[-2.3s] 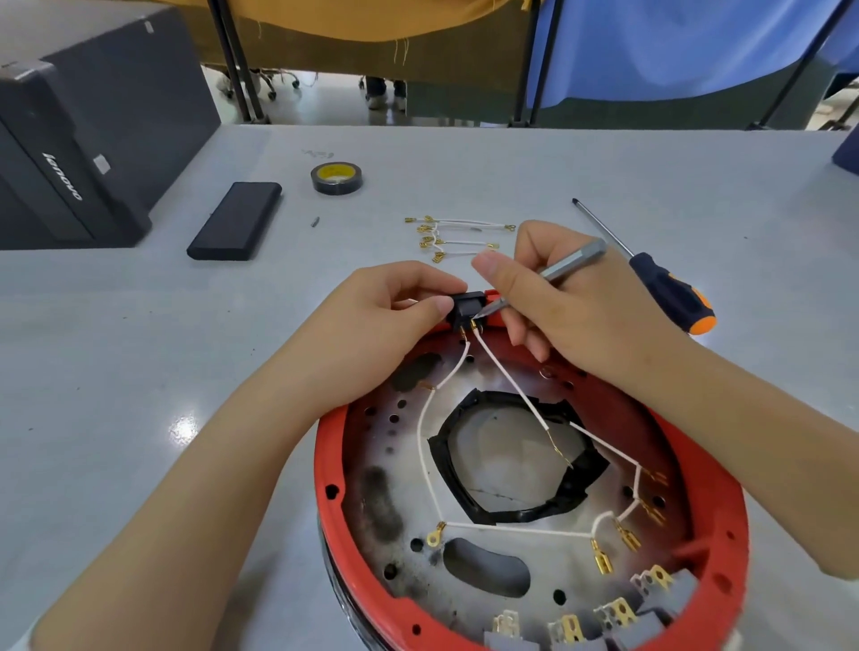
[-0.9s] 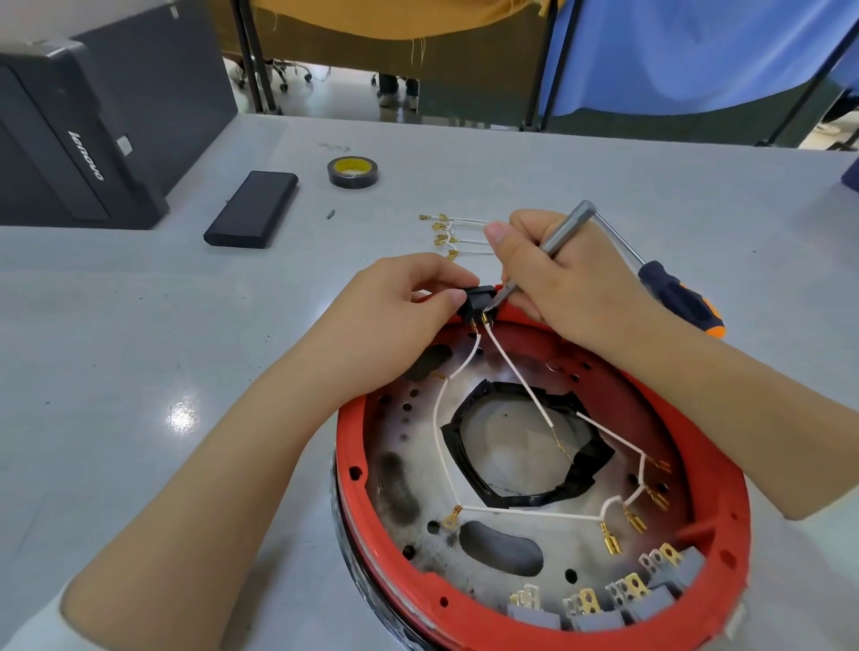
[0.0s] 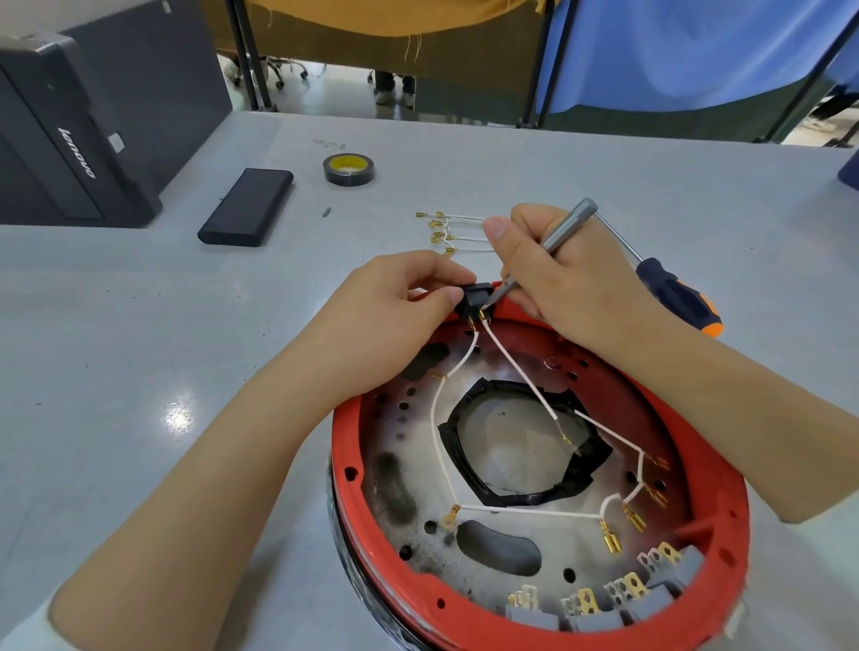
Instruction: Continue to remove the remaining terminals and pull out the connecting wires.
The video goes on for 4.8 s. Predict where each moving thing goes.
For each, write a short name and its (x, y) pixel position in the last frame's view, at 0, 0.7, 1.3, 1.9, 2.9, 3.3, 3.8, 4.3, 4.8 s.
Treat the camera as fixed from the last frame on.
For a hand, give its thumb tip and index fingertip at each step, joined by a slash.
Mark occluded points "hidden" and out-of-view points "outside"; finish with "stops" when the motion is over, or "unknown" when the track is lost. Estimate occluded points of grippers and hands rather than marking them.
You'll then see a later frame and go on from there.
slim silver precision screwdriver: (541, 251) (530, 252) (531, 259) (540, 252) (521, 235) (532, 237) (520, 238) (542, 239) (539, 252)
right hand: (487, 216)/(535, 269) (483, 221)/(519, 273) (480, 228)/(521, 282) (487, 218)/(526, 272) (487, 219)/(508, 261) (495, 214)/(517, 258) (486, 208)/(505, 257) (501, 205)/(519, 259) (488, 225)/(516, 274)

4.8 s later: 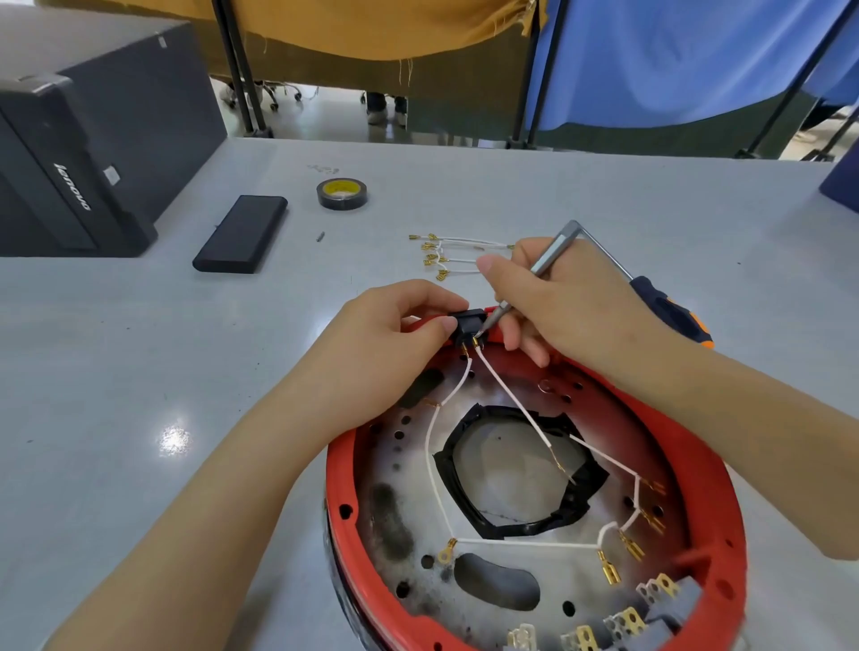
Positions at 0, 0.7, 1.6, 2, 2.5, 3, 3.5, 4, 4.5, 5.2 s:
slim silver precision screwdriver: (529, 278) (530, 274) (522, 271) (522, 267) (518, 263) (519, 270) (514, 270) (511, 252) (507, 250) (505, 241)
left hand: (453, 312)/(478, 305) (454, 310)/(475, 301) (453, 297)/(472, 291) (451, 298)/(472, 290) (453, 299)/(473, 289) (452, 299)/(474, 289) (453, 298)/(472, 288) stops
right hand: (478, 253)/(507, 300) (491, 242)/(510, 298) (479, 238)/(506, 293) (484, 231)/(504, 288) (478, 228)/(500, 285) (476, 228)/(501, 285) (470, 237)/(509, 284) (475, 212)/(494, 276) (468, 212)/(487, 273) (471, 207)/(487, 263)

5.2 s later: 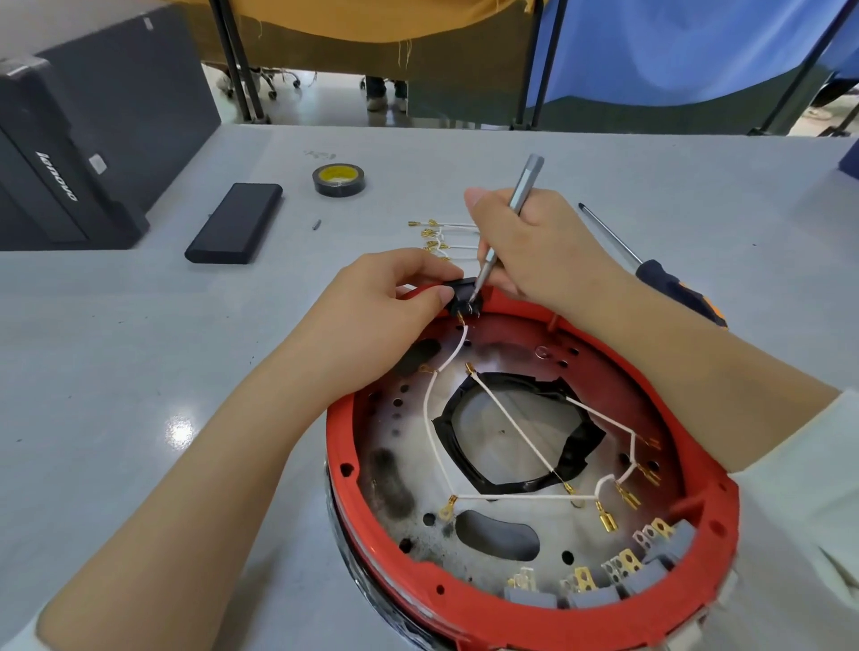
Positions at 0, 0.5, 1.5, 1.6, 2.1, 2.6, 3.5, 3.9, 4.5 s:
slim silver precision screwdriver: (507, 224) (553, 297) (586, 310) (597, 299) (590, 183) (521, 212) (518, 239) (504, 255) (467, 259)
short white wire with brass terminals: (521, 431) (521, 431) (508, 331) (511, 322) (491, 220) (471, 247) stops
left hand: (449, 282)/(468, 272) (450, 284)/(469, 276) (515, 306)/(509, 282) (498, 292)/(492, 300) (447, 287)/(450, 265) (442, 291)/(456, 279) stops
right hand: (470, 189)/(489, 248) (478, 296)/(495, 332) (504, 344)/(555, 332) (516, 334)/(564, 322) (537, 219)/(562, 192) (486, 237)/(505, 223) (465, 190)/(499, 255) (457, 211)/(485, 266) (427, 217)/(467, 279)

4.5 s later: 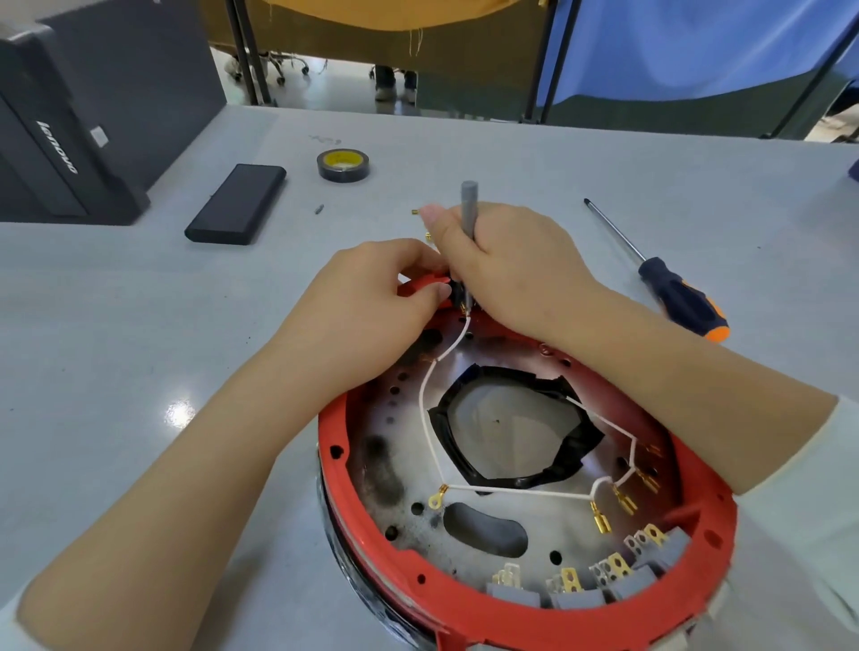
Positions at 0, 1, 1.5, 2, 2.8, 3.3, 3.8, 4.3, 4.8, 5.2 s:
slim silver precision screwdriver: (468, 246) (492, 234) (497, 240) (497, 251) (497, 225) (462, 241) (523, 198) (605, 358) (587, 360) (650, 219)
long white multi-terminal wire harness: (518, 491) (518, 491) (518, 491) (518, 491) (518, 491) (518, 491) (518, 491) (518, 491) (499, 561) (562, 502)
left hand: (442, 280)/(462, 268) (441, 278)/(460, 265) (441, 278)/(460, 265) (442, 277)/(461, 264) (444, 279)/(460, 266) (443, 280)/(462, 268) (445, 278)/(459, 270) (443, 278)/(459, 267) (441, 277)/(459, 265) (457, 239)/(467, 252)
right hand: (429, 200)/(467, 266) (449, 186)/(470, 255) (458, 189)/(477, 257) (454, 200)/(480, 261) (463, 166)/(475, 244) (423, 190)/(457, 254) (476, 151)/(494, 211) (547, 440)/(586, 397) (571, 430)/(562, 398) (607, 291)/(620, 253)

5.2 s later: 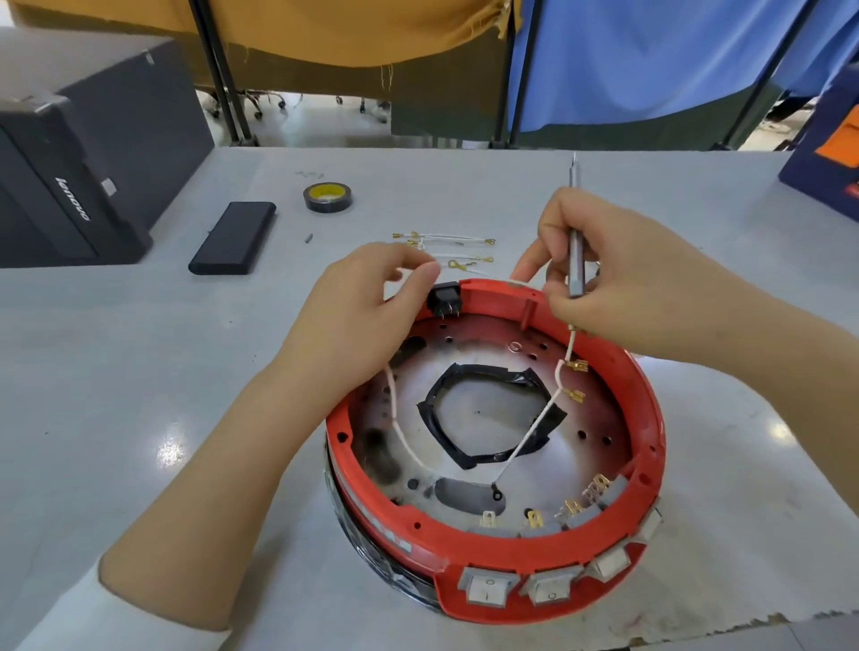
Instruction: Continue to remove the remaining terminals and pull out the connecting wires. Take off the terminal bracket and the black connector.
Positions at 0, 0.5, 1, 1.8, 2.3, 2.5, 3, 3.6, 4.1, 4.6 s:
slim silver precision screwdriver: (576, 235) (600, 232) (604, 209) (487, 254) (478, 243) (474, 243) (484, 251) (465, 230) (558, 178) (584, 308)
long white multi-terminal wire harness: (517, 450) (503, 284) (403, 155) (378, 196) (396, 209) (394, 214) (382, 191) (435, 235) stops
left hand: (431, 259)/(441, 269) (437, 242)/(464, 286) (363, 186)/(406, 225) (416, 253)/(453, 253) (424, 266)/(435, 246) (421, 265)/(432, 246) (429, 267)/(437, 245) (419, 292)/(433, 283) stops
right hand: (553, 293)/(553, 263) (571, 247)/(617, 209) (518, 218)/(577, 209) (437, 296)/(455, 273) (445, 286)/(467, 266) (458, 281)/(468, 265) (467, 271)/(473, 284) (484, 249)/(465, 246) (502, 198)/(522, 219) (587, 300)/(578, 304)

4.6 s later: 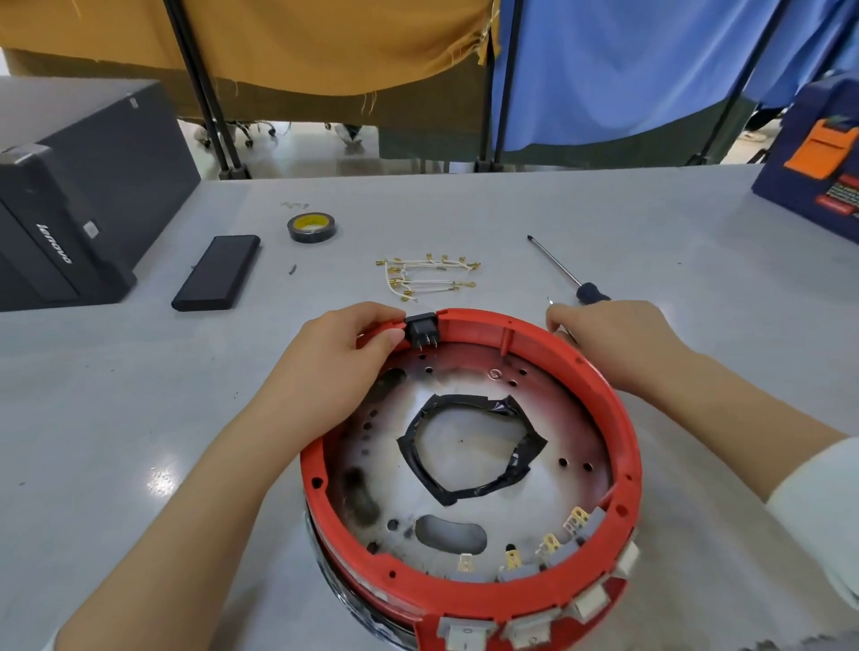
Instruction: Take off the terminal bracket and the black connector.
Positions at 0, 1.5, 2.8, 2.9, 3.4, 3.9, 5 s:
slim silver precision screwdriver: (564, 329) (539, 315) (539, 315) (539, 315) hidden hidden hidden
right hand: (566, 321)/(559, 325) (404, 347)/(398, 306) (426, 322)/(418, 307) (432, 325)/(419, 308) (433, 332)/(442, 312) (448, 321)/(444, 309) (446, 322)/(430, 302)

